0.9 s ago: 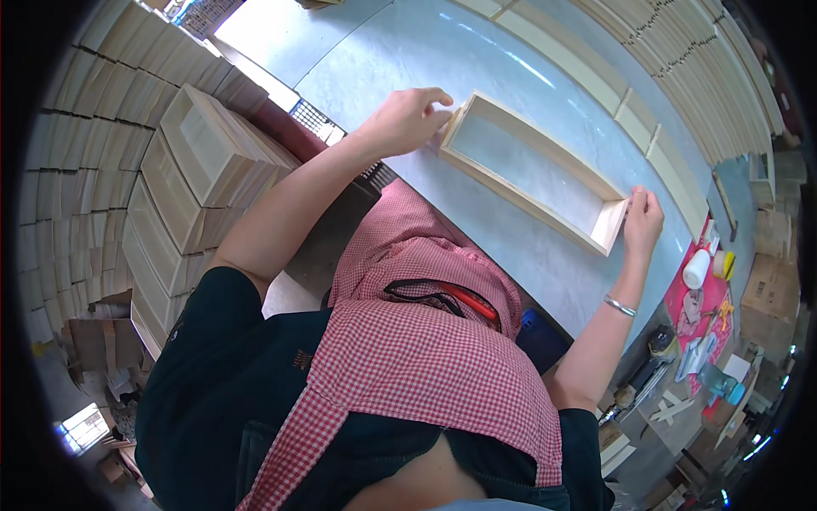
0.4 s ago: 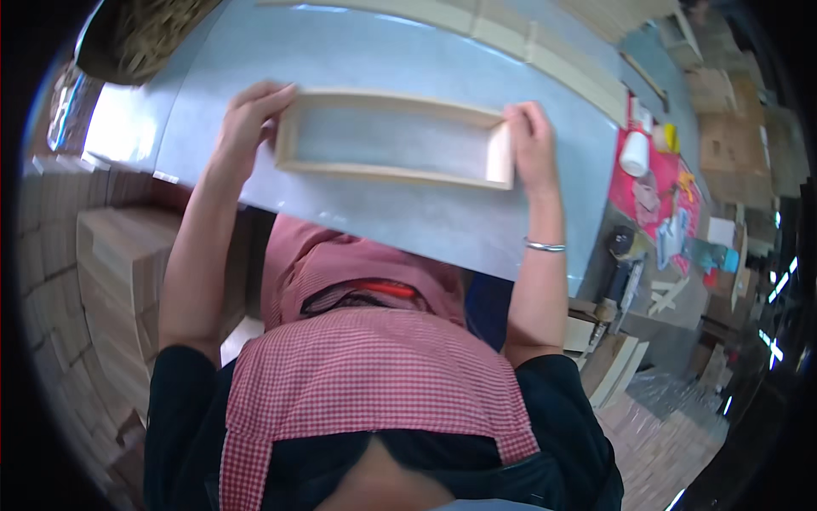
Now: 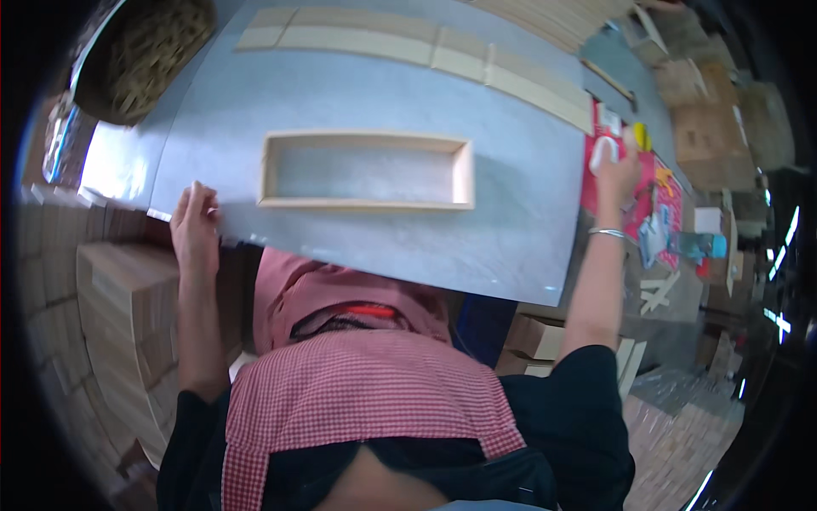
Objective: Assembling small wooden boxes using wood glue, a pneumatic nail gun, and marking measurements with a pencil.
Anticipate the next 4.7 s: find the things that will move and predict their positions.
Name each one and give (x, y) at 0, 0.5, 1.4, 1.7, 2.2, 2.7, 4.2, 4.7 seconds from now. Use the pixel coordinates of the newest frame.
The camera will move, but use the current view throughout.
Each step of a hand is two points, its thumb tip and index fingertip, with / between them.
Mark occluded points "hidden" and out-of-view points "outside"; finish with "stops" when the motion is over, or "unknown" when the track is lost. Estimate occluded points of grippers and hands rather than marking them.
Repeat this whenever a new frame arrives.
white glue bottle with red nozzle: (604, 153) (648, 149) (321, 201) (319, 195) (312, 158) (337, 146) (536, 200) (515, 244)
left hand: (206, 180)/(218, 183) (236, 210)/(236, 212) (293, 201)/(278, 180) (294, 201)/(279, 180) (293, 201)/(279, 182) (292, 204)/(278, 183) (284, 205)/(270, 184) (283, 203)/(268, 182)
right hand: (603, 141)/(622, 146) (640, 158)/(643, 163) (344, 203)/(372, 147) (342, 196)/(370, 143) (335, 155)/(363, 111) (356, 143)/(393, 102) (541, 199)/(573, 187) (519, 250)/(550, 224)

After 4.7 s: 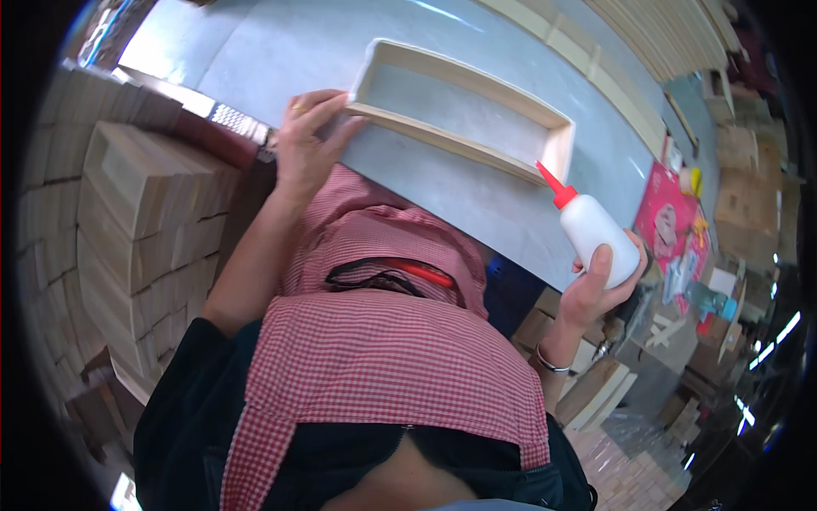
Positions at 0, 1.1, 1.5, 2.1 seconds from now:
white glue bottle with red nozzle: (596, 236) (535, 202) (582, 238) (607, 249)
right hand: (596, 243)/(623, 229) (533, 209)/(575, 187) (582, 244)/(616, 233) (613, 256)/(634, 251)

